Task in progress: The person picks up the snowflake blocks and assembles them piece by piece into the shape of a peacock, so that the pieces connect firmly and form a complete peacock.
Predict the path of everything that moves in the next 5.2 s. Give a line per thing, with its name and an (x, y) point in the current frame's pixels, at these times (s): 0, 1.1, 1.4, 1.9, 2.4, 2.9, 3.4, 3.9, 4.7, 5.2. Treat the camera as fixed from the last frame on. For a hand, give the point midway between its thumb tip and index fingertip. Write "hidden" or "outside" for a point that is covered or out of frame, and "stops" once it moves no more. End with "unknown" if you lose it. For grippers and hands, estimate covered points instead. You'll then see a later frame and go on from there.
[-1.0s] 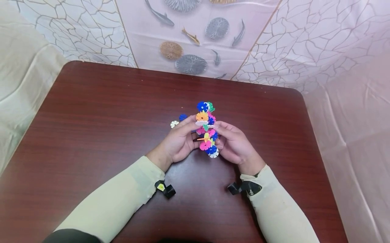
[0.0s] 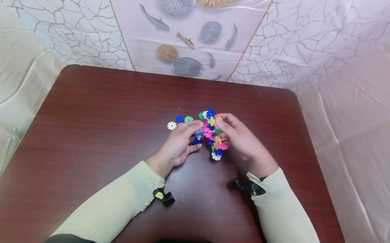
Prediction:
multicolored snowflake block assembly: (211, 134) (230, 126) (232, 129) stops
green snowflake block: hidden (174, 134) (174, 134) (174, 134) (174, 134) (174, 134) (174, 134) (172, 137) (182, 117) (180, 119)
left hand: (206, 122) (220, 111) (223, 112) (224, 114) (218, 114) (173, 115) (177, 126) (174, 127) (175, 120) (177, 121)
right hand: (218, 120) (239, 119) (241, 121) (244, 122) (247, 121) (203, 128) (179, 136) (176, 138) (187, 116) (187, 119)

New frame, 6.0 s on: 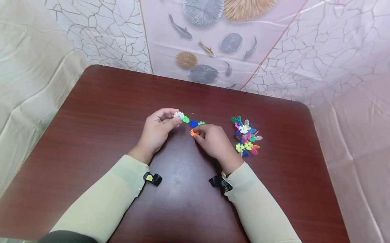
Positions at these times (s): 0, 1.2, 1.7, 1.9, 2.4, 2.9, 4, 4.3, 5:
white snowflake block: (179, 115) (188, 124) (190, 125) (190, 126) (189, 122) (185, 119) (188, 124) stops
green snowflake block: (185, 119) (189, 129) (190, 130) (191, 132) (188, 129) hidden (181, 126) (180, 127) (185, 129)
orange snowflake block: (194, 133) (197, 123) (197, 123) (197, 125) (196, 122) (191, 121) (188, 121) (187, 121) (185, 120)
green snowflake block: (201, 124) (201, 124) (201, 124) (201, 124) (201, 124) (201, 124) (195, 119) (193, 121) (191, 121)
left hand: (184, 115) (192, 124) (192, 125) (194, 126) (192, 120) (191, 121) (194, 125) stops
right hand: (197, 134) (202, 122) (203, 122) (202, 124) (203, 121) (206, 122) (201, 120) (199, 121) (197, 124)

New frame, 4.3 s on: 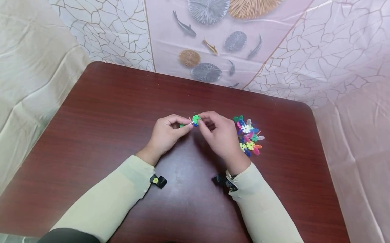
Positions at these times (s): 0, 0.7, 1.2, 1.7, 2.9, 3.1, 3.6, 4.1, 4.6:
green snowflake block: (182, 126) (187, 128) (190, 130) (181, 128) (188, 131) stops
green snowflake block: (196, 119) (193, 120) (195, 119) (184, 116) (189, 119) stops
blue snowflake block: (196, 125) (196, 125) (196, 125) (196, 125) (197, 121) stops
left hand: (196, 124) (195, 123) (194, 122) (189, 116) (194, 121) stops
right hand: (202, 120) (199, 122) (200, 119) (201, 119) (202, 119) (202, 120) (202, 119) (251, 122) (249, 133)

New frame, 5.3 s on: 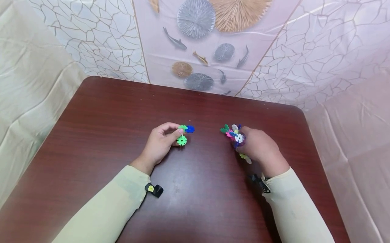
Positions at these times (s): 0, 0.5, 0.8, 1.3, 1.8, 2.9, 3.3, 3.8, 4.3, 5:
multicolored snowflake block assembly: (238, 142) (232, 142) (229, 144) (227, 146) (225, 147) (223, 146) (223, 147) (224, 146) (225, 142) (218, 139)
white snowflake block: (182, 135) (182, 135) (182, 136) (183, 136) (183, 137) (183, 136) (183, 136) (183, 137) (185, 138) (189, 140)
green snowflake block: (182, 140) (182, 141) (181, 141) (182, 142) (182, 142) (182, 142) (182, 142) (183, 142) (184, 142) (188, 145)
blue snowflake block: (190, 129) (191, 129) (191, 130) (191, 130) (192, 131) (192, 131) (192, 131) (191, 130) (193, 131) (197, 134)
right hand: (240, 142) (235, 147) (230, 149) (229, 139) (231, 138) (229, 140) (228, 143) (228, 144) (229, 139) (224, 134)

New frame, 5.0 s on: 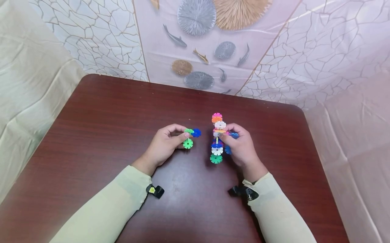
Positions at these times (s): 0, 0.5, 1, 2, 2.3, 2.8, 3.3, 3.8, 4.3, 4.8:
multicolored snowflake block assembly: (218, 138) (215, 142) (213, 142) (211, 143) (211, 143) (211, 144) (209, 143) (207, 143) (206, 145) (204, 145)
green snowflake block: (189, 131) (194, 135) (194, 136) (195, 137) (195, 137) (196, 137) (194, 135) (192, 137) (191, 137) (189, 138)
blue snowflake block: (197, 133) (202, 137) (202, 138) (202, 139) (202, 139) (203, 139) (201, 138) (200, 139) (198, 140) (196, 140)
left hand: (193, 134) (198, 138) (199, 138) (200, 139) (199, 139) (201, 139) (199, 136) (199, 138) stops
right hand: (224, 133) (220, 136) (219, 137) (216, 138) (216, 139) (216, 139) (214, 139) (212, 139) (210, 140) (208, 141)

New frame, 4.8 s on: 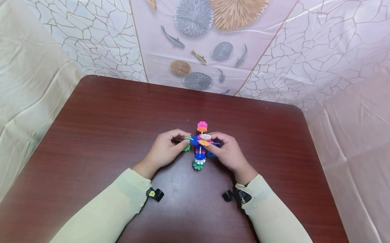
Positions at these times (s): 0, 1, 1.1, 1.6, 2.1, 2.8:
left hand: (195, 139) (194, 140) (194, 139) (196, 118) (207, 119) (199, 125)
right hand: (207, 142) (207, 141) (209, 139) (220, 141) (209, 151) (215, 151)

